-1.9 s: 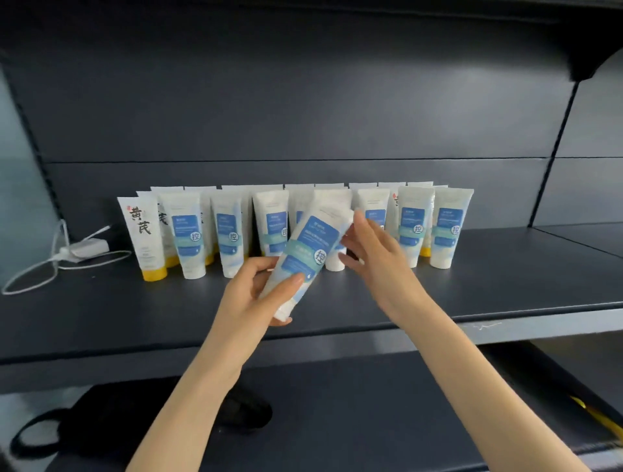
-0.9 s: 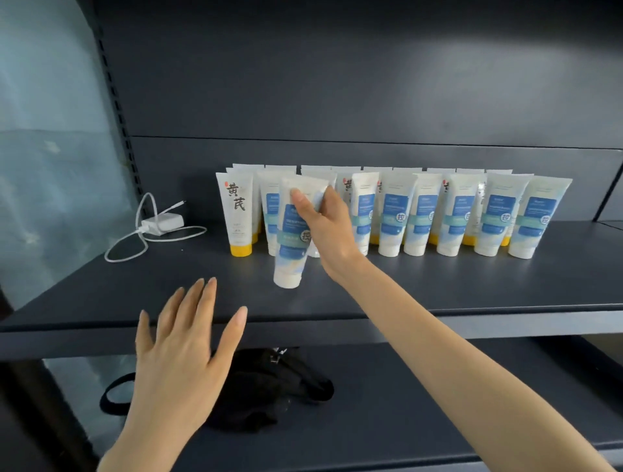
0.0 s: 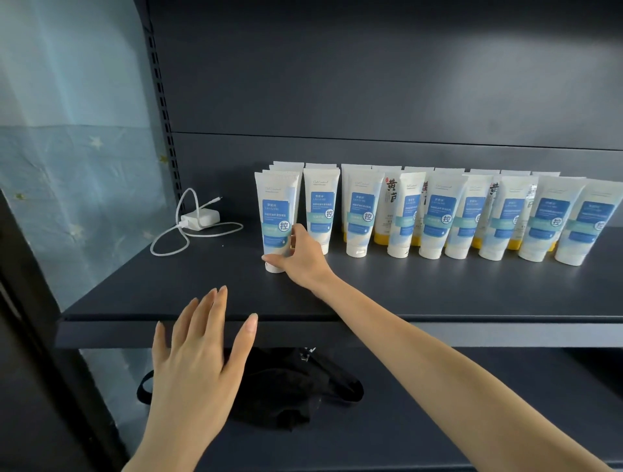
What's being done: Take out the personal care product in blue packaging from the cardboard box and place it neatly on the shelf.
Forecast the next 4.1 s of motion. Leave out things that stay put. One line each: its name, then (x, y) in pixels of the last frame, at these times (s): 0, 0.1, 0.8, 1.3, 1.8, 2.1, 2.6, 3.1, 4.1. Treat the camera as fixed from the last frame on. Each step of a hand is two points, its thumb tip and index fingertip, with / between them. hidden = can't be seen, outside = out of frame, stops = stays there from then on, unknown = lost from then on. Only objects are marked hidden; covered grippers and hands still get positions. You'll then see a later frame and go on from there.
left hand: (252, 325)/(224, 284) (254, 325)/(226, 284) (336, 325)/(298, 271) (440, 342)/(403, 284) outside/(569, 409) outside/(600, 440) outside outside outside
right hand: (265, 252)/(282, 229) (266, 253)/(282, 230) (319, 251)/(333, 235) (589, 370)/(615, 330) outside outside outside outside outside

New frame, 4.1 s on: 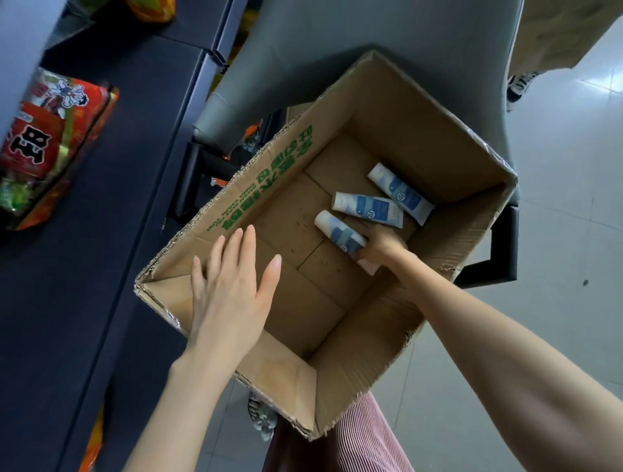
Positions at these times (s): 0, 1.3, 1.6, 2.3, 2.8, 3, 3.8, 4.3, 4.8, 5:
white tube with blue label: (347, 240) (290, 260) (273, 235) (261, 208) (211, 253) (155, 293) hidden hidden hidden hidden
white tube with blue label: (369, 208) (369, 208) (369, 208) (361, 214) (325, 215) (307, 237) hidden hidden hidden hidden
left hand: (275, 259)/(248, 222) (288, 270)/(286, 269) (272, 240)/(273, 243) (255, 216)/(257, 216) (206, 264)/(217, 260) (151, 307)/(168, 307) unknown
right hand: (352, 253)/(362, 240) (342, 192)/(329, 211) (357, 209)/(357, 222) (340, 212)/(340, 218) (310, 231)/(320, 223) (295, 255)/(293, 233) unknown

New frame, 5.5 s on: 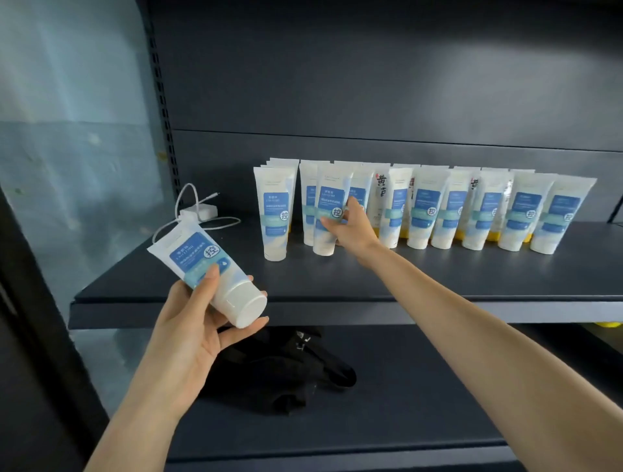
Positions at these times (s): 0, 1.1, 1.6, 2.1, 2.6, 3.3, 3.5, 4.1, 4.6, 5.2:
white tube with blue label: (207, 268) (327, 241) (356, 246) (359, 219) stops
white tube with blue label: (331, 208) (317, 211) stops
left hand: (214, 272)/(228, 257) (330, 276)/(315, 249) (353, 283)/(330, 252) (298, 290)/(269, 251) (297, 283)/(270, 251) (312, 290)/(282, 255) (325, 298)/(294, 260) (508, 356)/(463, 306) outside/(573, 397) outside
right hand: (321, 218)/(330, 203) (362, 188)/(330, 206) (370, 203)/(345, 205) (359, 201)/(359, 201) (341, 247)/(362, 224) (344, 243)/(363, 225) (372, 234)/(388, 223) (575, 340)/(597, 305) outside outside

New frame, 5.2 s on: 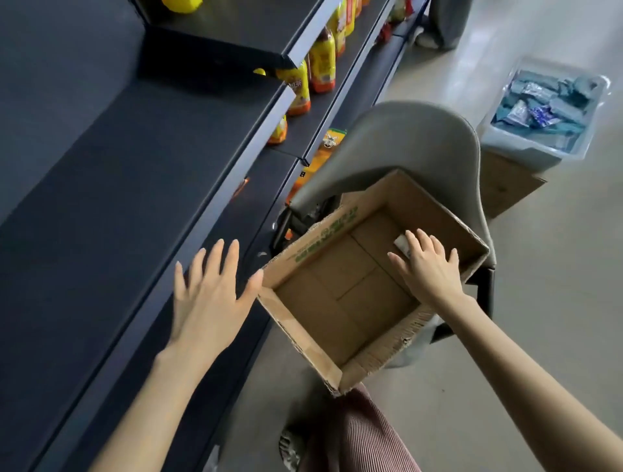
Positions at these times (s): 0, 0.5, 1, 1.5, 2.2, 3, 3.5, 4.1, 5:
white tube with blue label: (403, 244) (403, 244) (409, 241) (390, 257) (345, 254) outside hidden hidden hidden
left hand: (260, 273)/(232, 238) (311, 245)/(290, 225) (326, 244)/(305, 229) (340, 246)/(326, 228) (324, 257)/(323, 241) (70, 316)/(107, 265) unknown
right hand: (390, 252)/(407, 230) (401, 267)/(409, 247) (412, 265)/(419, 243) (385, 272)/(395, 261) (357, 262)/(352, 249) (31, 185)/(53, 148) unknown

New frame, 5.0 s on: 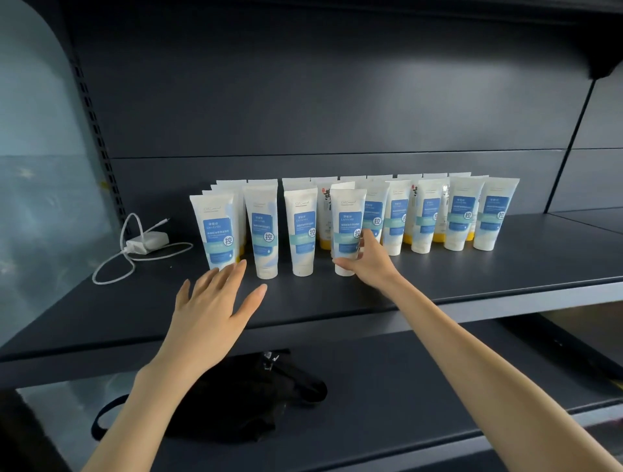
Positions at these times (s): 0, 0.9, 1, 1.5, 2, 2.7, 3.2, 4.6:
white tube with blue label: (303, 231) (303, 231) (303, 231) (303, 231) (306, 230) (306, 231) (312, 233) (325, 226)
white tube with blue label: (348, 231) (351, 230) (352, 230) (352, 230) (353, 229) (351, 229) (352, 228) (359, 221)
left hand: (261, 290)/(243, 256) (291, 282)/(272, 255) (295, 281)/(275, 253) (312, 220)/(295, 190) (303, 183)/(297, 179) (300, 187)/(293, 193) (303, 190)/(301, 194) (347, 180)/(345, 184)
right hand: (332, 257)/(348, 234) (343, 257)/(358, 239) (350, 252)/(363, 235) (383, 185)/(392, 170) (359, 190)/(360, 192) (360, 194)/(359, 196) (358, 192)/(359, 193) (367, 185)/(369, 184)

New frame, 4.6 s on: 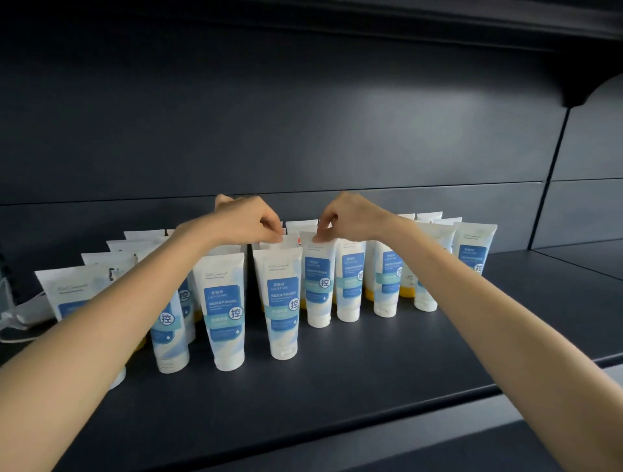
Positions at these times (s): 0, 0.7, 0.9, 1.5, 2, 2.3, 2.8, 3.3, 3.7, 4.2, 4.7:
white tube with blue label: (473, 251) (473, 251) (473, 251) (473, 251) (473, 251) (473, 251) (473, 251) (473, 251) (483, 265) (485, 263) (487, 260)
white tube with blue label: (275, 245) (263, 268) (263, 269) (262, 267) (263, 266) (263, 266) hidden hidden hidden hidden hidden
left hand: (285, 230)/(283, 235) (273, 228)/(272, 230) (275, 228)/(274, 230) (284, 232)/(282, 235) (317, 213)/(316, 216) (344, 223)/(343, 223) (357, 230)/(350, 225) (367, 220)/(356, 220) (431, 219)/(427, 213) (440, 219)/(432, 221) (436, 215)/(428, 218)
right hand: (312, 236)/(317, 232) (305, 233)/(308, 233) (306, 233)/(310, 232) (309, 234)/(310, 232) (339, 203)/(345, 206) (377, 216)/(375, 217) (382, 228)/(384, 224) (401, 213)/(398, 213) (465, 216)/(464, 217) (483, 221)/(478, 227) (475, 218)/(470, 226)

